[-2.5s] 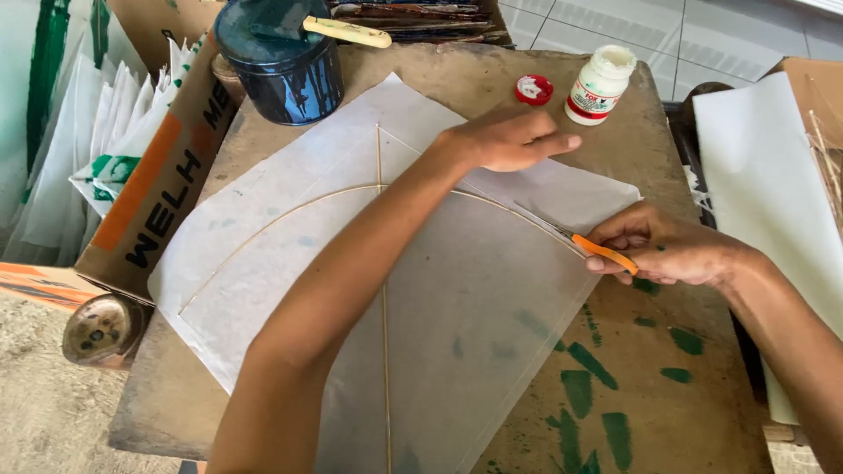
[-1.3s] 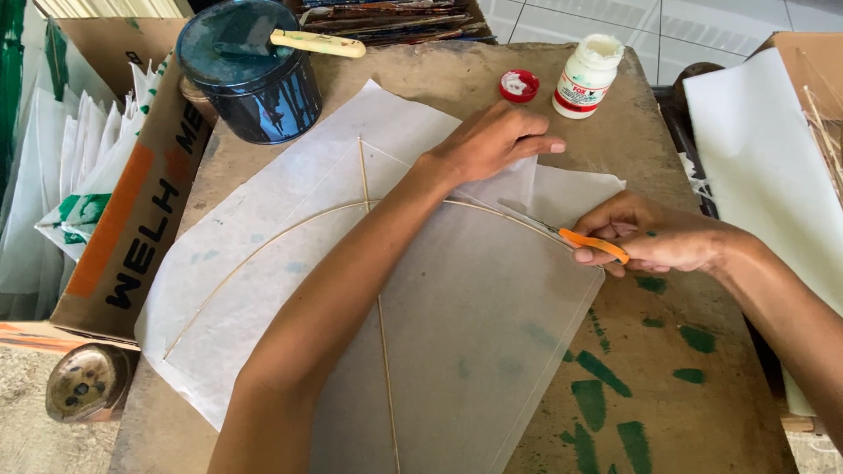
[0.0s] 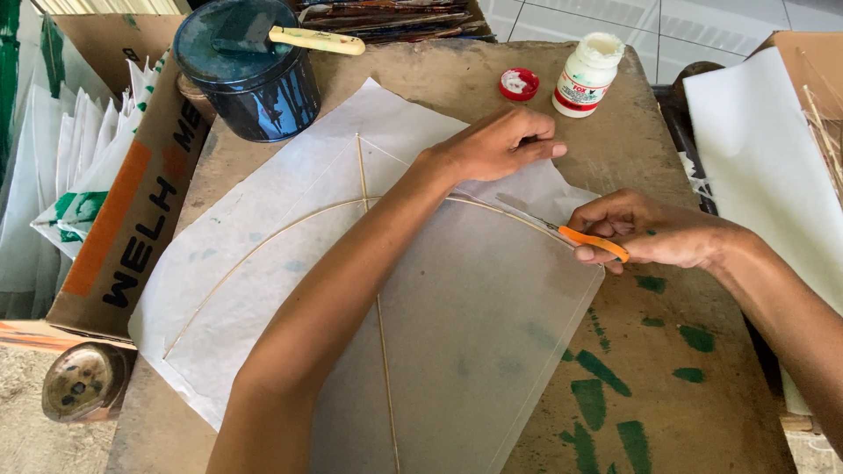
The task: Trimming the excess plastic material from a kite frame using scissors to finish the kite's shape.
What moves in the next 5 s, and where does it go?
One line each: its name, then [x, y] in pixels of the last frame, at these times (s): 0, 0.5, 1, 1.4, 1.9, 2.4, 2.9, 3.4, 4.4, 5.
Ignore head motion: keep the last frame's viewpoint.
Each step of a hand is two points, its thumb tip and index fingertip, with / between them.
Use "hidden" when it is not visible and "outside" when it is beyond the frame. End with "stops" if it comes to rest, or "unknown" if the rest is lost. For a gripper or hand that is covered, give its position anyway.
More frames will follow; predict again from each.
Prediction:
orange-handled scissors: [562, 232] [563, 232] [561, 232] [560, 231] [558, 228] [544, 220] [537, 217] [537, 218] [531, 215] [531, 213]
right hand: [571, 256]/[584, 267] [573, 257]/[592, 267] [572, 259]/[580, 267] [573, 262]/[577, 267] [567, 253]/[580, 264] [550, 245]/[565, 251] [543, 243]/[566, 248] [544, 242]/[563, 251] [537, 239]/[555, 247] [538, 238]/[557, 243]

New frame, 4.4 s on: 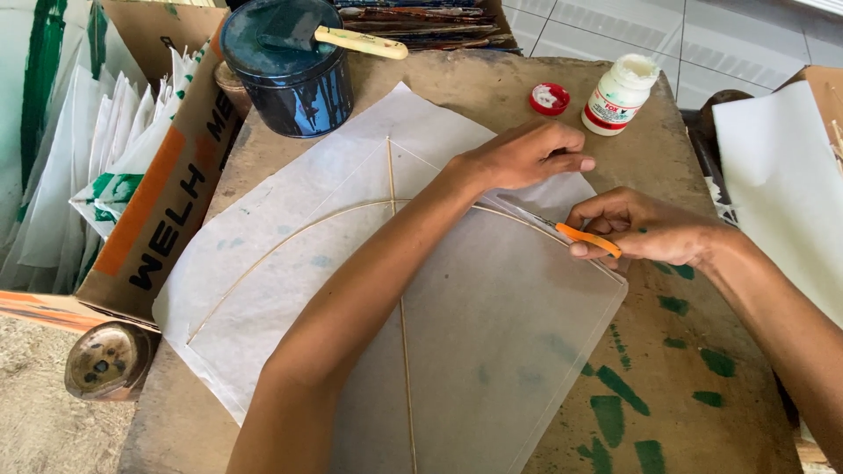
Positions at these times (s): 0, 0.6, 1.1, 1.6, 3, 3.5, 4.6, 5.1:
orange-handled scissors: [560, 228] [559, 225] [551, 220] [551, 221] [551, 224] [545, 218] [536, 211] [535, 212]
left hand: [595, 163]/[552, 160] [595, 163]/[555, 164] [598, 161]/[560, 163] [595, 161]/[556, 162] [536, 137]/[487, 128] [536, 136]/[490, 129] [539, 124]/[491, 121] [539, 123]/[489, 120]
right hand: [565, 251]/[581, 261] [566, 251]/[583, 257] [559, 245]/[577, 251] [558, 246]/[579, 251] [556, 250]/[567, 259] [552, 243]/[563, 250] [542, 236]/[543, 241] [542, 239]/[540, 241]

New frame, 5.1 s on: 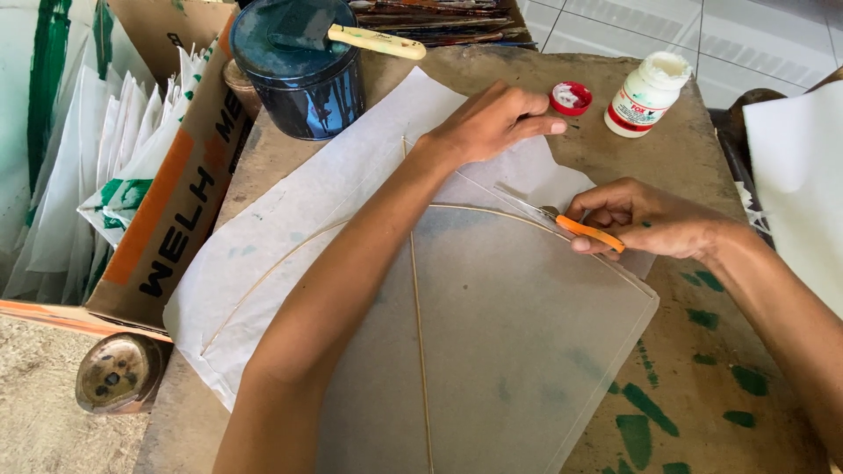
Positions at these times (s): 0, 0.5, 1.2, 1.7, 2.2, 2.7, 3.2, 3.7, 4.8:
orange-handled scissors: [560, 220] [559, 219] [549, 214] [548, 214] [541, 209] [539, 209] [537, 207] [533, 205] [529, 203]
left hand: [565, 126]/[512, 123] [565, 126]/[513, 123] [565, 125]/[514, 122] [565, 127]/[512, 122] [566, 127]/[514, 121] [566, 127]/[514, 125] [565, 125]/[515, 126] [565, 125]/[513, 121] [531, 106]/[480, 111]
right hand: [567, 249]/[564, 251] [565, 246]/[567, 250] [555, 239]/[560, 245] [555, 244]/[558, 246] [546, 234]/[557, 241] [544, 236]/[555, 242] [543, 233]/[556, 239] [540, 233]/[551, 238] [537, 232]/[541, 233]

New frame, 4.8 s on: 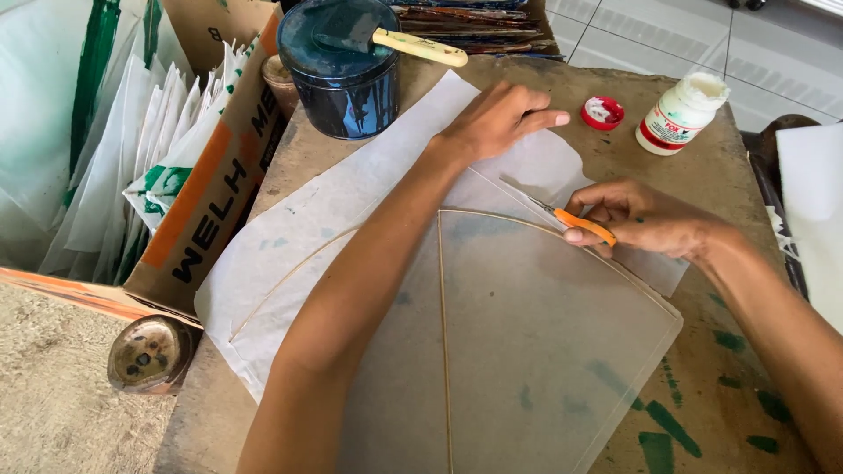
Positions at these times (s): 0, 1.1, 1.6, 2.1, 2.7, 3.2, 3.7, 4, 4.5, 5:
orange-handled scissors: [558, 215] [550, 210] [550, 209] [543, 204] [540, 204] [534, 200] [532, 197] [530, 198] [532, 200] [533, 207]
left hand: [565, 118]/[514, 121] [569, 119]/[516, 120] [569, 118]/[517, 116] [569, 118]/[517, 115] [570, 117]/[518, 117] [570, 116]/[517, 113] [568, 113]/[516, 112] [569, 115]/[518, 116] [563, 93]/[507, 107] [549, 105]/[496, 109]
right hand: [565, 243]/[568, 245] [555, 237]/[563, 242] [555, 238]/[553, 239] [549, 232]/[547, 234] [545, 231]/[551, 235] [539, 227]/[552, 233] [535, 224]/[546, 228] [535, 225]/[554, 230] [537, 228]/[549, 231] [539, 234]/[548, 242]

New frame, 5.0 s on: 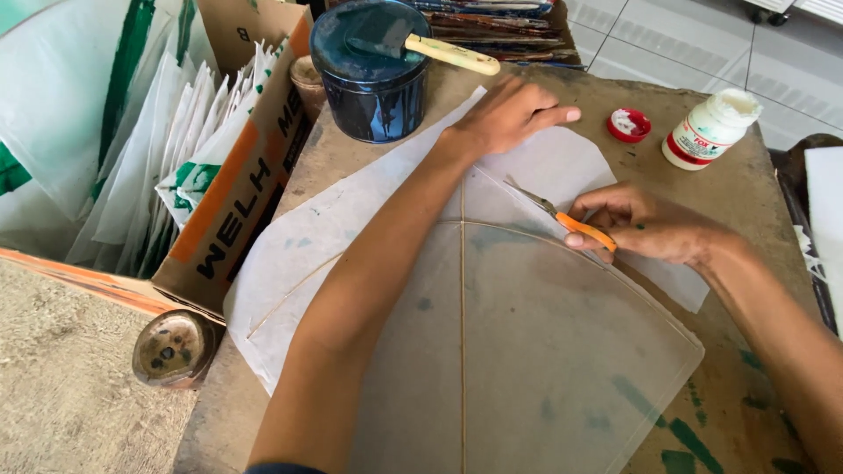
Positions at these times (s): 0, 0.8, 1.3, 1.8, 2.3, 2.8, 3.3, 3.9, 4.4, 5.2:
orange-handled scissors: [560, 217] [539, 199] [539, 199] [538, 199] [533, 196] [532, 193] [522, 185] [522, 185] [523, 186] [513, 179]
left hand: [578, 115]/[523, 117] [579, 106]/[527, 110] [578, 106]/[526, 108] [578, 106]/[524, 108] [578, 105]/[525, 106] [578, 103]/[526, 105] [580, 102]/[526, 106] [579, 102]/[527, 104] [541, 90]/[498, 104] [536, 82]/[493, 95]
right hand: [565, 245]/[573, 253] [544, 226]/[555, 234] [543, 226]/[560, 234] [542, 227]/[555, 234] [539, 225]/[556, 231] [535, 217]/[550, 228] [523, 207]/[550, 215] [522, 211]/[550, 217] [524, 211]/[548, 220] [513, 200]/[537, 208]

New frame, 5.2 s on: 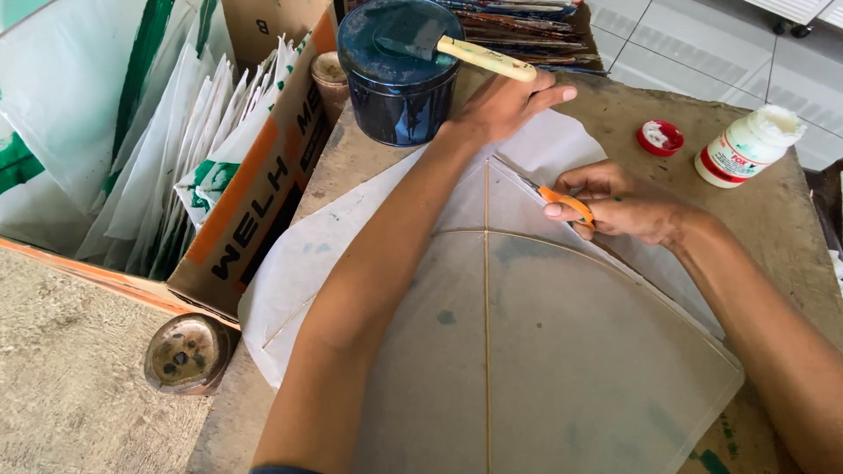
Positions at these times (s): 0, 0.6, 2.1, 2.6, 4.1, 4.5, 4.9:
orange-handled scissors: [544, 192] [544, 194] [541, 187] [539, 185] [568, 209] [628, 233] [626, 245]
left hand: [571, 91]/[524, 103] [572, 93]/[527, 103] [576, 92]/[532, 107] [576, 89]/[531, 105] [579, 115]/[563, 128] [555, 141]/[575, 133] [546, 223]/[548, 224]
right hand: [544, 214]/[568, 224] [547, 219]/[571, 228] [540, 211]/[545, 213] [539, 210]/[545, 211] [569, 241]/[572, 235] [621, 261]/[634, 273] [617, 287]/[626, 281]

